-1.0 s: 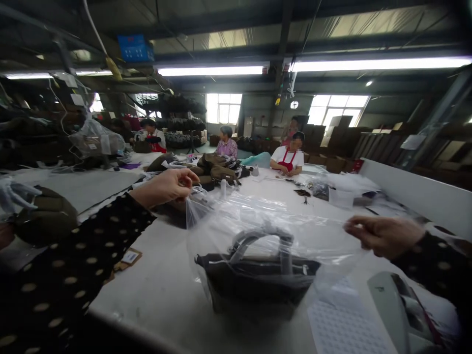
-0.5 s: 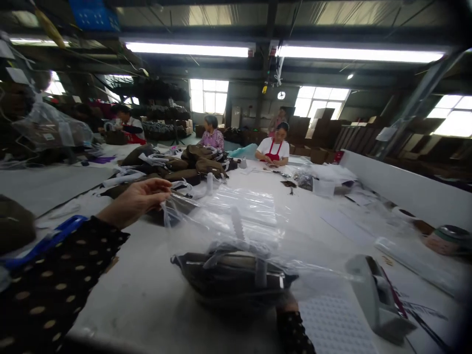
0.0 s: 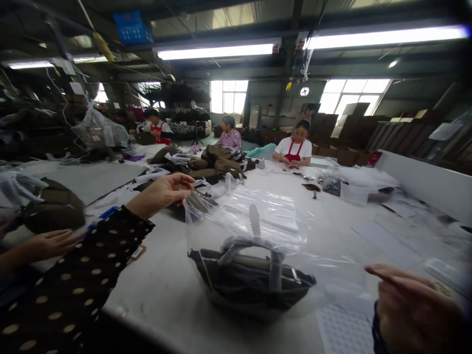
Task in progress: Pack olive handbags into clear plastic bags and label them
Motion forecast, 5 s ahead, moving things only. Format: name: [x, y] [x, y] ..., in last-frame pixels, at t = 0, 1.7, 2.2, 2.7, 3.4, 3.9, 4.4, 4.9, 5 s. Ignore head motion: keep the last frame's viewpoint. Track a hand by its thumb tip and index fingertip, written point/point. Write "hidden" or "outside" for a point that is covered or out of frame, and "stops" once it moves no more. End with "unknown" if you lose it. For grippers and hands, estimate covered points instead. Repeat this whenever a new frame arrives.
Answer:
olive handbag: [249, 281] [240, 280] [255, 219] [256, 265] [256, 257] stops
clear plastic bag: [254, 264] [242, 259] [256, 215] [258, 286] [283, 275] [304, 259] stops
small white label sheet: hidden hidden [346, 300] [346, 300] [346, 300] [346, 300] [366, 307] [381, 312] [384, 315]
left hand: [193, 194]/[195, 185] [171, 243]/[177, 241] [197, 181]/[198, 186] [208, 272]/[204, 285] [288, 352]/[303, 352] [353, 287]/[346, 278] [386, 317]/[384, 313] [421, 323]/[415, 321] [424, 325]/[417, 323]

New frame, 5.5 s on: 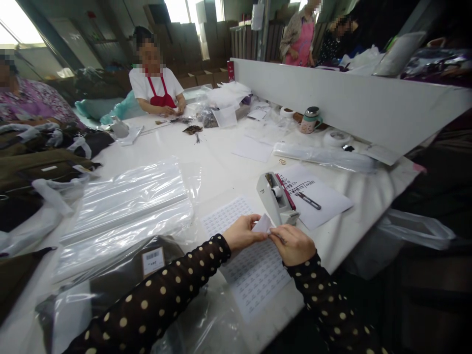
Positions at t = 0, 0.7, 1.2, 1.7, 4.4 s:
olive handbag: [114, 295] [114, 295] [114, 295] [114, 295] outside
clear plastic bag: [125, 305] [125, 305] [125, 305] [125, 305] outside
small white label sheet: [262, 225] [243, 224] [238, 224] stops
small white sticker: [269, 232] [237, 247] outside hidden hidden
left hand: [271, 237]/[270, 226] [212, 262]/[215, 247] outside outside/[44, 337] unknown
right hand: [273, 232]/[271, 232] [240, 249]/[248, 251] outside/[12, 348] [59, 305]/[75, 304] [151, 181]/[161, 181]

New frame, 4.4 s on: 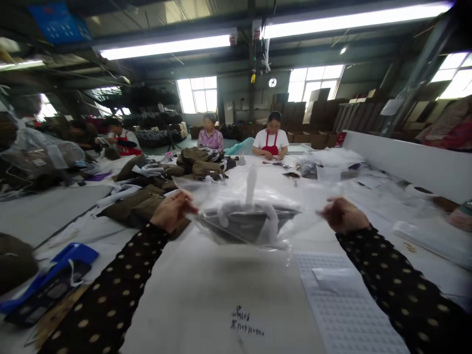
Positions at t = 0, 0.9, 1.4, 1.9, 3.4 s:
olive handbag: [249, 223] [243, 262] [243, 262] [243, 262] [247, 261]
clear plastic bag: [251, 214] [251, 294] [249, 291] [252, 292] [252, 286]
left hand: [190, 202]/[194, 211] [237, 345]/[237, 346] outside outside [211, 290]/[214, 295]
right hand: [326, 202]/[326, 205] outside unknown

